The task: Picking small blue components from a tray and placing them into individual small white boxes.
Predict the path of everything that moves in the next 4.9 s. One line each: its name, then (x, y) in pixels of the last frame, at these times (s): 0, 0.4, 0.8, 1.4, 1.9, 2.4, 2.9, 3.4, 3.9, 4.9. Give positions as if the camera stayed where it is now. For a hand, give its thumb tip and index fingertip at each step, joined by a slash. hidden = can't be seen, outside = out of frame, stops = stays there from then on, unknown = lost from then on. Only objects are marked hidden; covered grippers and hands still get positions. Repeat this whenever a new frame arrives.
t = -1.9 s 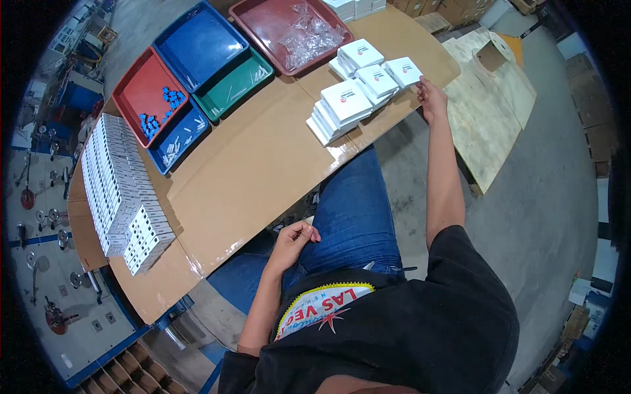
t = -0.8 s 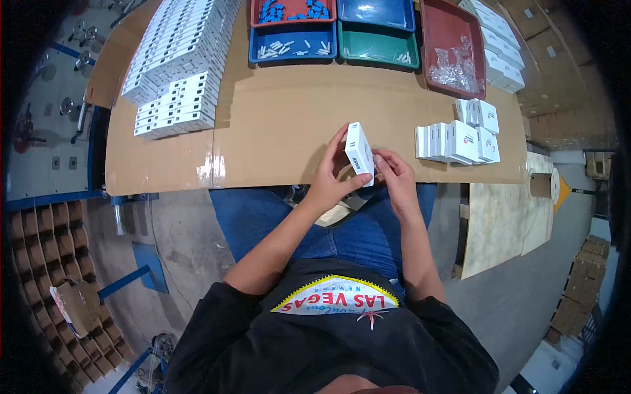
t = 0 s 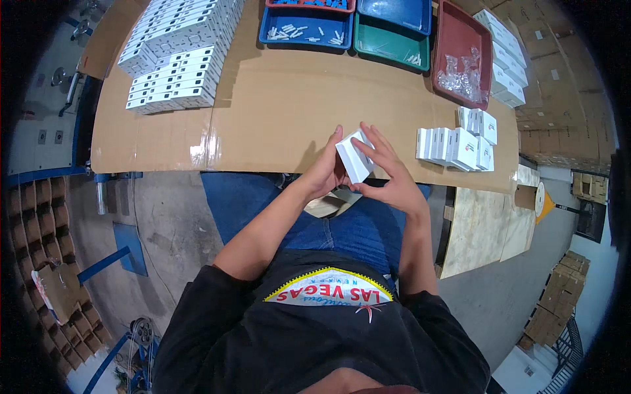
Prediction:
small white box: (355, 157) (350, 146) (348, 145) (355, 141) (356, 141) (354, 142) (354, 139) (351, 137) (351, 141) (344, 145)
left hand: (334, 126)/(363, 142) (326, 120)/(361, 138) (333, 124)/(364, 136) (348, 136)/(366, 140) (352, 138)/(367, 141) (349, 140)/(364, 144) (366, 169)/(338, 107) (368, 164)/(337, 105) (365, 166)/(334, 110) (329, 125)/(346, 117)
right hand: (356, 187)/(353, 141) (348, 167)/(353, 135) (335, 164)/(339, 127) (344, 155)/(347, 126) (350, 153)/(350, 130) (353, 156)/(350, 128) (362, 139)/(359, 114) (356, 145)/(355, 122) (365, 145)/(341, 143) (351, 174)/(361, 125)

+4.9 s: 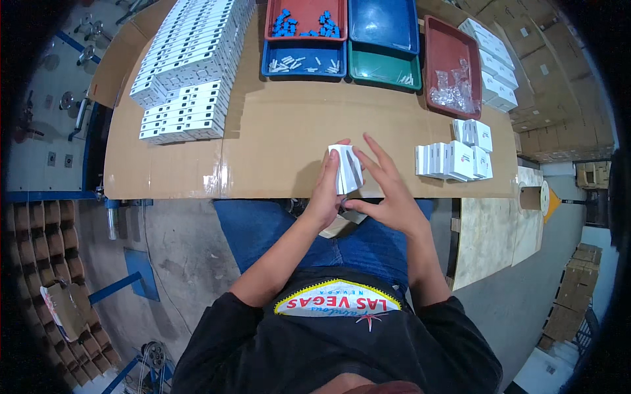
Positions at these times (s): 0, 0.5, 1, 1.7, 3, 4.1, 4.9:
small white box: (347, 168) (352, 175) (367, 193) (365, 189) (352, 172) (354, 172) (356, 175)
left hand: (332, 151)/(347, 141) (332, 162)/(353, 157) (324, 173)/(370, 174) (316, 176)/(373, 173) (361, 183)/(335, 148) (344, 169)/(359, 169) (357, 175)/(351, 153)
right hand: (355, 194)/(361, 149) (360, 201)/(365, 160) (368, 230)/(369, 187) (370, 218)/(381, 181) (365, 174)/(348, 153) (348, 205)/(352, 151) (373, 192)/(366, 148)

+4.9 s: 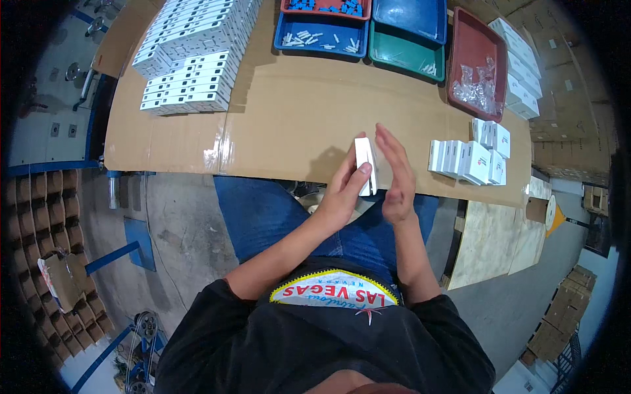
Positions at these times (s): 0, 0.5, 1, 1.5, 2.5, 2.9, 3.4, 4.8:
small white box: (366, 164) (362, 158) (363, 160) (352, 159) (344, 157) (350, 161) stops
left hand: (367, 165)/(363, 140) (364, 179)/(351, 133) (367, 185)/(353, 138) (351, 167)/(344, 133) (308, 140)/(357, 140) (314, 142)/(361, 144) (337, 146)/(365, 152) (343, 154)/(368, 157)
right hand: (382, 186)/(380, 137) (361, 164)/(363, 130) (368, 167)/(362, 136) (369, 168)/(363, 132) (351, 187)/(356, 148) (360, 181)/(357, 154) (348, 183)/(354, 149) (353, 173)/(348, 148)

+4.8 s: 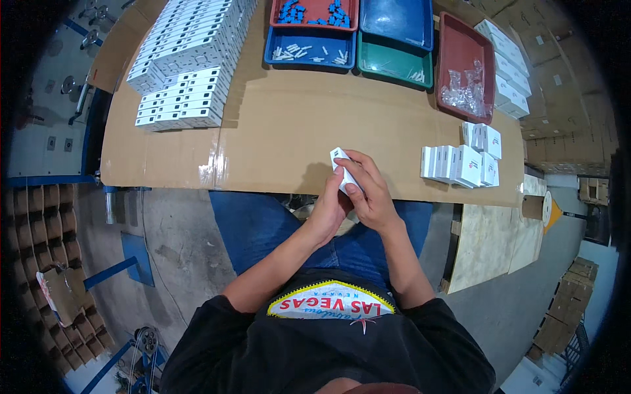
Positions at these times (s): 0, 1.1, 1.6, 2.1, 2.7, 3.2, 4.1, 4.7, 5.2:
small white box: (344, 171) (335, 175) (327, 184) (330, 175) (338, 175) (337, 169) (338, 180) (342, 176) (343, 177)
left hand: (335, 166)/(360, 167) (322, 165)/(343, 162) (294, 158)/(329, 164) (308, 160)/(334, 159) (315, 161)/(342, 163) (320, 166)/(341, 163) (312, 162)/(346, 166) (318, 163)/(347, 161) (320, 166)/(347, 163)
right hand: (345, 184)/(339, 160) (341, 181)/(333, 158) (319, 205)/(319, 166) (327, 200)/(330, 161) (329, 200)/(339, 160) (336, 186)/(344, 154) (332, 199)/(338, 162) (334, 197)/(339, 162) (340, 193)/(340, 160)

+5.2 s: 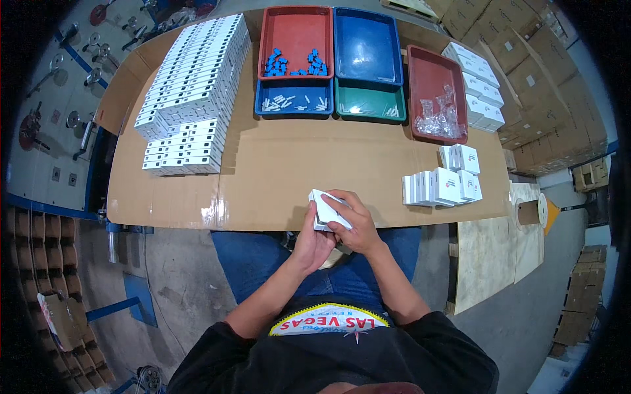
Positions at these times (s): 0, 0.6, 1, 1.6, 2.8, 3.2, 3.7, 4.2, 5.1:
small white box: (329, 211) (323, 209) (328, 205) (315, 206) (312, 217) (302, 204) (328, 211) (327, 210) (313, 203)
left hand: (308, 203)/(332, 199) (302, 204)/(325, 195) (334, 221)/(310, 181) (316, 227)/(305, 183) (306, 229)/(306, 190) (277, 196)/(300, 178) (305, 194)/(337, 197) (305, 194)/(335, 196) (285, 189)/(317, 188)
right hand: (326, 225)/(325, 197) (329, 220)/(323, 193) (337, 201)/(330, 190) (310, 216)/(313, 190) (320, 212)/(309, 198) (317, 219)/(320, 190) (325, 229)/(321, 197) (327, 220)/(321, 197) outside

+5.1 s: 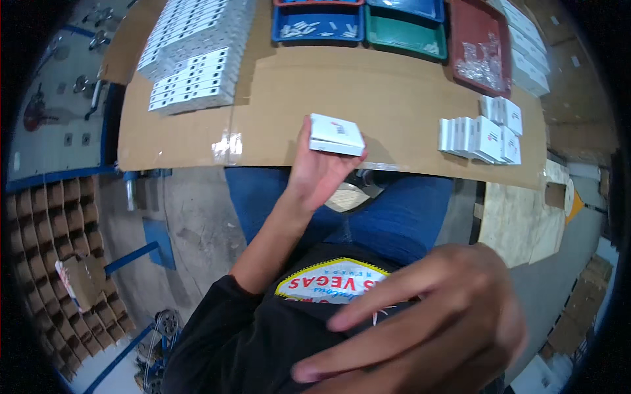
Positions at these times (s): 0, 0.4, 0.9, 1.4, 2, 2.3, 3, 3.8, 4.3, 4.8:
small white box: (336, 135) (345, 132) (347, 146) (327, 149) (326, 152) (311, 135) (340, 138) (345, 140) (349, 141) (355, 137)
left hand: (304, 118)/(342, 119) (307, 118)/(346, 113) (370, 180)/(329, 110) (346, 176)/(314, 117) (338, 169)/(310, 120) (307, 145)/(302, 110) (311, 119)/(348, 120) (320, 125)/(355, 128) (321, 127)/(355, 125) (327, 125)/(361, 127)
right hand: outside (451, 252)/(415, 214) (342, 142)/(340, 115) (330, 144)/(326, 121) (335, 142)/(323, 129) (335, 137)/(330, 120) (340, 172)/(339, 122) (346, 169)/(343, 125) (344, 167)/(335, 130) (354, 152)/(349, 121)

